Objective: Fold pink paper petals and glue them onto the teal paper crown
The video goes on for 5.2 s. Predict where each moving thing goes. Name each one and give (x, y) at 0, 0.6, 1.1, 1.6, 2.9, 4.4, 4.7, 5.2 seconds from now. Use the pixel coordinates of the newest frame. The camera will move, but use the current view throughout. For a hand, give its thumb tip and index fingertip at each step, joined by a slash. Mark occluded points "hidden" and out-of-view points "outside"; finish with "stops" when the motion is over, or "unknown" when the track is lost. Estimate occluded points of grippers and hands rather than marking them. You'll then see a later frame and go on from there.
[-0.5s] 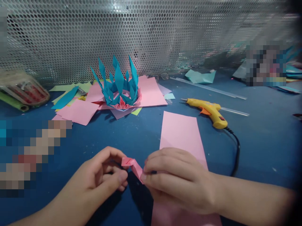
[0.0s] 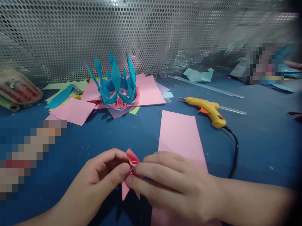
small pink origami petal piece: (133, 170) (134, 175) (138, 179) (135, 173) (129, 169) (132, 158) (132, 160) (133, 166)
left hand: (154, 166)/(155, 166) (156, 178)/(161, 186) (152, 171)/(145, 186) (117, 132)/(118, 119) (147, 169)/(149, 170) (150, 173)/(147, 173) (147, 173)/(143, 183) (148, 180)/(136, 189)
right hand: (160, 189)/(147, 182) (154, 176)/(156, 167) (157, 176)/(159, 179) (157, 169)/(162, 170) (145, 192)/(158, 175) (145, 179)/(150, 170) (145, 177)/(147, 177) (153, 173)/(150, 181)

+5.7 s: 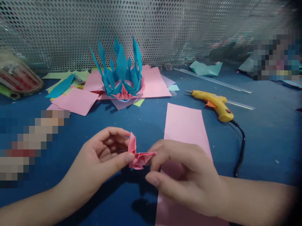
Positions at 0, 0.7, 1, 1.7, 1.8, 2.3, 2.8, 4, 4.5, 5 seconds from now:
small pink origami petal piece: (138, 157) (140, 161) (139, 161) (137, 162) (137, 162) (142, 157) (141, 158) (144, 167) (142, 172) (142, 179)
left hand: (155, 151)/(148, 141) (160, 161)/(158, 151) (161, 168)/(158, 140) (159, 166)/(158, 150) (158, 166)/(158, 151) (158, 159)/(158, 147) (158, 164)/(163, 157) (153, 159)/(156, 170) (150, 161)/(153, 173) (147, 165)/(147, 180)
right hand: (157, 174)/(174, 182) (161, 155)/(154, 159) (167, 157)/(155, 160) (166, 162)/(157, 173) (163, 162)/(156, 163) (161, 158)/(164, 142) (157, 164)/(164, 156) (163, 162)/(153, 162) (161, 165)/(154, 166) (159, 165)/(158, 168)

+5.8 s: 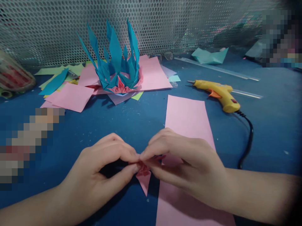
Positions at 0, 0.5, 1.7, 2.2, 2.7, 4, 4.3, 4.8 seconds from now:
small pink origami petal piece: (143, 171) (141, 172) (141, 169) (132, 148) (134, 149) (138, 166) (138, 164) (138, 162)
left hand: (149, 161)/(158, 168) (146, 161)/(151, 172) (138, 157)/(136, 179) (136, 138)/(134, 153) (136, 157)/(149, 161) (146, 167)/(152, 176) (147, 169)/(152, 179) (144, 174)/(154, 179)
right hand: (162, 162)/(160, 165) (159, 160)/(155, 162) (156, 184)/(163, 115) (151, 184)/(161, 162) (157, 151)/(158, 156) (154, 174)/(153, 168) (155, 174)/(153, 173) (162, 170)/(156, 174)

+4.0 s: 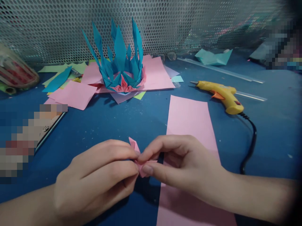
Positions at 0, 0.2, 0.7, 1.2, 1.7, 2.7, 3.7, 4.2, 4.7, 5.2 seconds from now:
small pink origami petal piece: (141, 163) (141, 161) (141, 160) (141, 159) (137, 158) (142, 168) (144, 177) (147, 188) (148, 195) (142, 180)
left hand: (149, 165)/(154, 174) (150, 167)/(154, 177) (146, 171)/(157, 177) (142, 156)/(153, 160) (137, 170)/(155, 167) (138, 164)/(154, 170) (141, 154)/(151, 166) (144, 160)/(154, 170) (154, 167)/(161, 178) (161, 161)/(158, 177)
right hand: (156, 172)/(155, 165) (157, 172)/(156, 171) (164, 168)/(159, 172) (158, 155)/(159, 161) (157, 162)/(154, 166) (164, 167)/(161, 175) (175, 172)/(161, 171) (168, 182)/(162, 174) (168, 176)/(165, 181) (162, 164)/(165, 165)

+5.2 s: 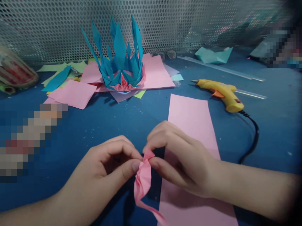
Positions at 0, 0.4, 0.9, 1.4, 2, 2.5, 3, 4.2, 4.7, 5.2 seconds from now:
small pink origami petal piece: (143, 178) (138, 176) (138, 167) (133, 156) (134, 154) (135, 152) (137, 153) (145, 144) (141, 145) (138, 146)
left hand: (162, 159)/(158, 174) (166, 160)/(154, 172) (163, 174)/(164, 144) (147, 156)/(158, 146) (144, 155)/(157, 146) (146, 153)/(155, 147) (148, 153)/(156, 146) (147, 155)/(157, 160) (148, 159)/(154, 168) (149, 160)/(155, 170)
right hand: (163, 161)/(165, 162) (160, 159)/(163, 164) (168, 157)/(167, 163) (168, 154)/(165, 165) (166, 155)/(164, 161) (168, 149)/(167, 159) (174, 145)/(174, 160) (188, 174)/(174, 185) (188, 175)/(174, 184) (169, 157)/(166, 174)

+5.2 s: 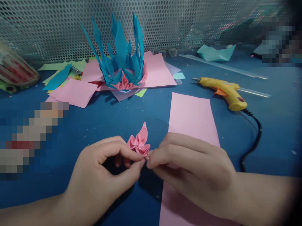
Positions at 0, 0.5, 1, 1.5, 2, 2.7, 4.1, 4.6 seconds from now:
small pink origami petal piece: (140, 144) (142, 142) (143, 143) (142, 145) (139, 154) (138, 150) (134, 141) (134, 139)
left hand: (151, 159)/(157, 168) (149, 154)/(157, 164) (149, 157)/(158, 165) (151, 158)/(161, 164) (152, 163)/(157, 182) (150, 164)/(161, 178) (164, 145)/(157, 134) (164, 139)/(163, 143)
right hand: (171, 156)/(169, 173) (176, 155)/(179, 173) (173, 159)/(190, 175) (171, 159)/(188, 179) (174, 166)/(199, 192) (176, 164)/(203, 194) (160, 150)/(156, 146) (168, 147)/(162, 155)

